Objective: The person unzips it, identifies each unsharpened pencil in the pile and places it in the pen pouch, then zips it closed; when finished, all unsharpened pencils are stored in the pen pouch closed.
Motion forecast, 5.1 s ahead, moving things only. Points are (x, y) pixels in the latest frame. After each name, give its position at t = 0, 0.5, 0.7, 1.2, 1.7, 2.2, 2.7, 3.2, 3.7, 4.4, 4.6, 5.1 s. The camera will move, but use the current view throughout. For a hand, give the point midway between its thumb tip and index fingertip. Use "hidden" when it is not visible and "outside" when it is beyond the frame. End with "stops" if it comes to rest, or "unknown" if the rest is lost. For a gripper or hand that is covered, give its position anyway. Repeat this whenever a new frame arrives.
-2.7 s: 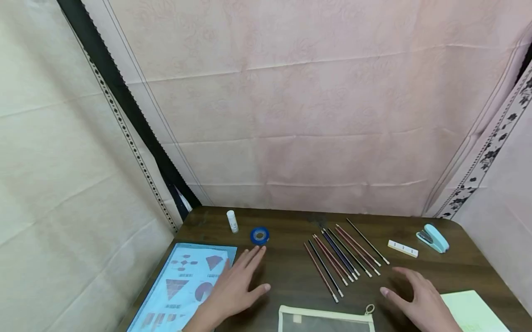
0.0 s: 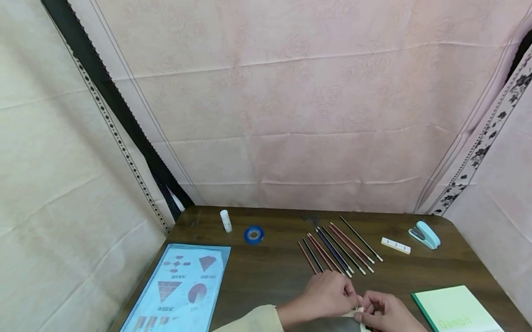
mesh zipper pen pouch: (322, 325) (316, 325) (316, 324) (318, 319) (318, 311) (311, 309) (310, 302) (308, 300) (307, 303) (302, 306) (299, 307) (296, 308)
left hand: (354, 302) (340, 305) (332, 304) (305, 289) (271, 269) (258, 267) (263, 258) (272, 270) (300, 293) (295, 300) (294, 302) (293, 307)
right hand: (357, 314) (357, 316) (358, 316) (366, 315) (366, 314) (359, 314) (353, 310) (349, 312) (345, 320) (339, 325) (342, 313) (328, 280)

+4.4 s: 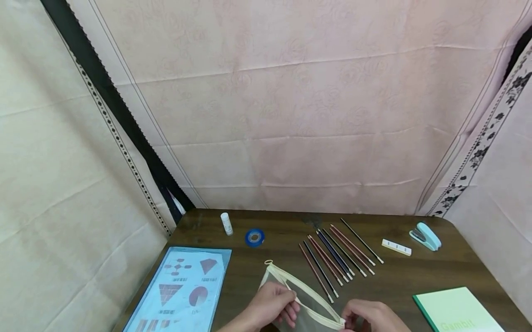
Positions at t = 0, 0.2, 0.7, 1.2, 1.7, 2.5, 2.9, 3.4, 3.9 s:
red unsharpened pencil: (316, 272) (316, 272) (316, 272) (316, 272) (314, 274) (310, 273) (308, 269) (313, 263) (307, 284)
right hand: (340, 327) (343, 315) (329, 282) (314, 273) (311, 277) (310, 270) (308, 268) (310, 264) (305, 286)

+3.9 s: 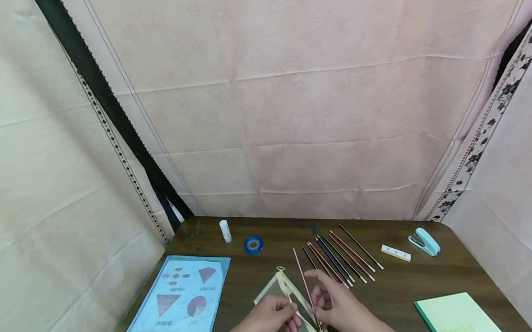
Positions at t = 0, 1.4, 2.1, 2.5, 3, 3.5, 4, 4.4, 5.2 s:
dark unsharpened pencil: (313, 264) (313, 264) (313, 264) (320, 277) (321, 276) (319, 274) (318, 275) (318, 275) (311, 291)
right hand: (305, 293) (310, 288) (317, 273) (317, 278) (317, 277) (318, 277) (318, 277) (318, 274) (311, 289)

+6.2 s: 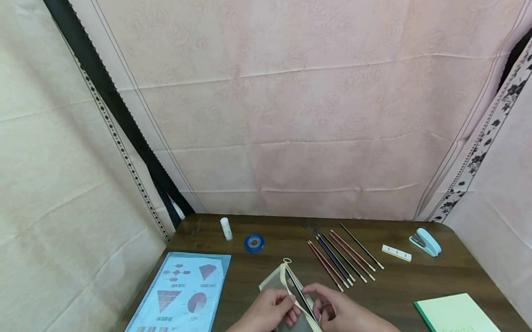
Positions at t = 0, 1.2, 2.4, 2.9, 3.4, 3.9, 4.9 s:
dark unsharpened pencil: (362, 245) (362, 245) (362, 245) (364, 246) (363, 246) (361, 246) (314, 257)
right hand: (308, 309) (329, 260) (349, 234) (350, 235) (350, 235) (348, 234) (308, 238)

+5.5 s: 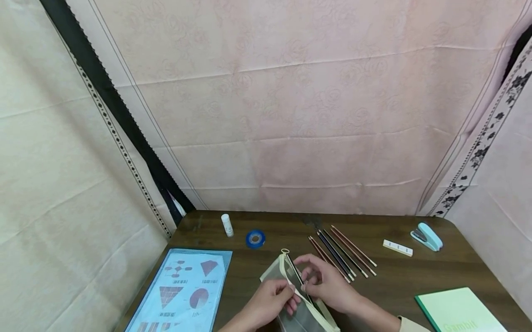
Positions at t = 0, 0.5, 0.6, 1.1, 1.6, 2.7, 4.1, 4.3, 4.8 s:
right hand: (296, 275) (296, 281) (296, 280) (301, 271) (325, 242) (343, 245) stops

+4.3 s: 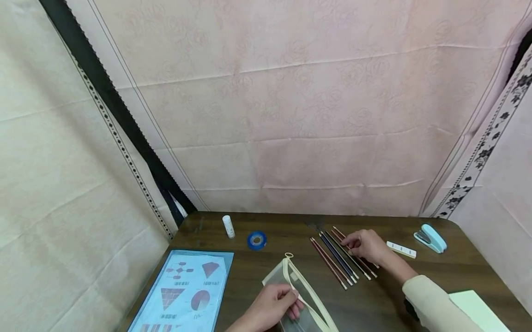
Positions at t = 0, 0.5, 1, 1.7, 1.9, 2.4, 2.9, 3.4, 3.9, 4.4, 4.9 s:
red unsharpened pencil: (354, 254) (354, 254) (353, 254) (352, 253) (348, 252) (330, 257) (315, 284) (312, 293) (311, 289) (304, 289) hidden
right hand: (344, 248) (344, 248) (343, 248) (343, 247) (339, 246) (324, 250) (310, 279) (308, 292) (307, 290) (306, 295) (314, 271)

